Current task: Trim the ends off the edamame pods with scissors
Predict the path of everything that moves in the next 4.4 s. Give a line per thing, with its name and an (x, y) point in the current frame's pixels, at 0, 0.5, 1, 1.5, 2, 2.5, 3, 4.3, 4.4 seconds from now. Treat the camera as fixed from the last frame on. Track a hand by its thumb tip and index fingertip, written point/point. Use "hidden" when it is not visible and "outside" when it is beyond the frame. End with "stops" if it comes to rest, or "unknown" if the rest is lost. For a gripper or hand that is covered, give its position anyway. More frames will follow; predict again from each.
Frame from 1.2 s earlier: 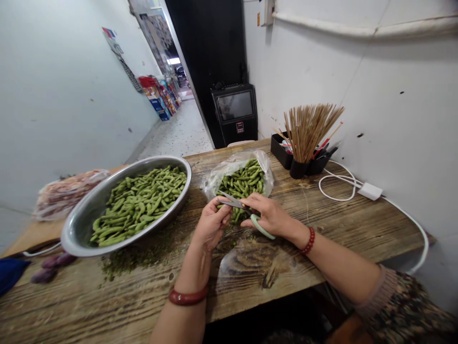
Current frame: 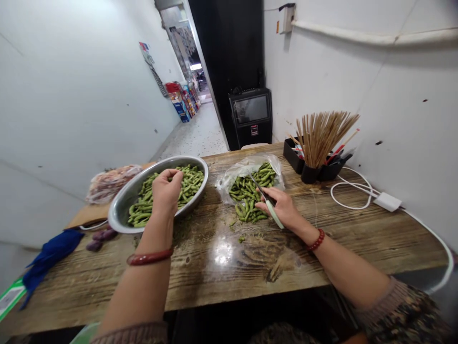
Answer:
scissors with pale green handles: (266, 201) (274, 197) (272, 195) (270, 198) (269, 194) (269, 195) (268, 196) (252, 198) (256, 200)
clear plastic bag of edamame: (250, 183) (250, 183) (254, 179) (259, 182) (259, 187) (251, 189) (247, 186) stops
right hand: (257, 205)/(257, 190) (262, 193)/(262, 182) (261, 192)/(262, 181) (259, 195)/(260, 184) (259, 195)/(261, 185) (258, 196)/(261, 182) (260, 201)/(260, 183) (254, 206)/(247, 190) (255, 205)/(250, 188)

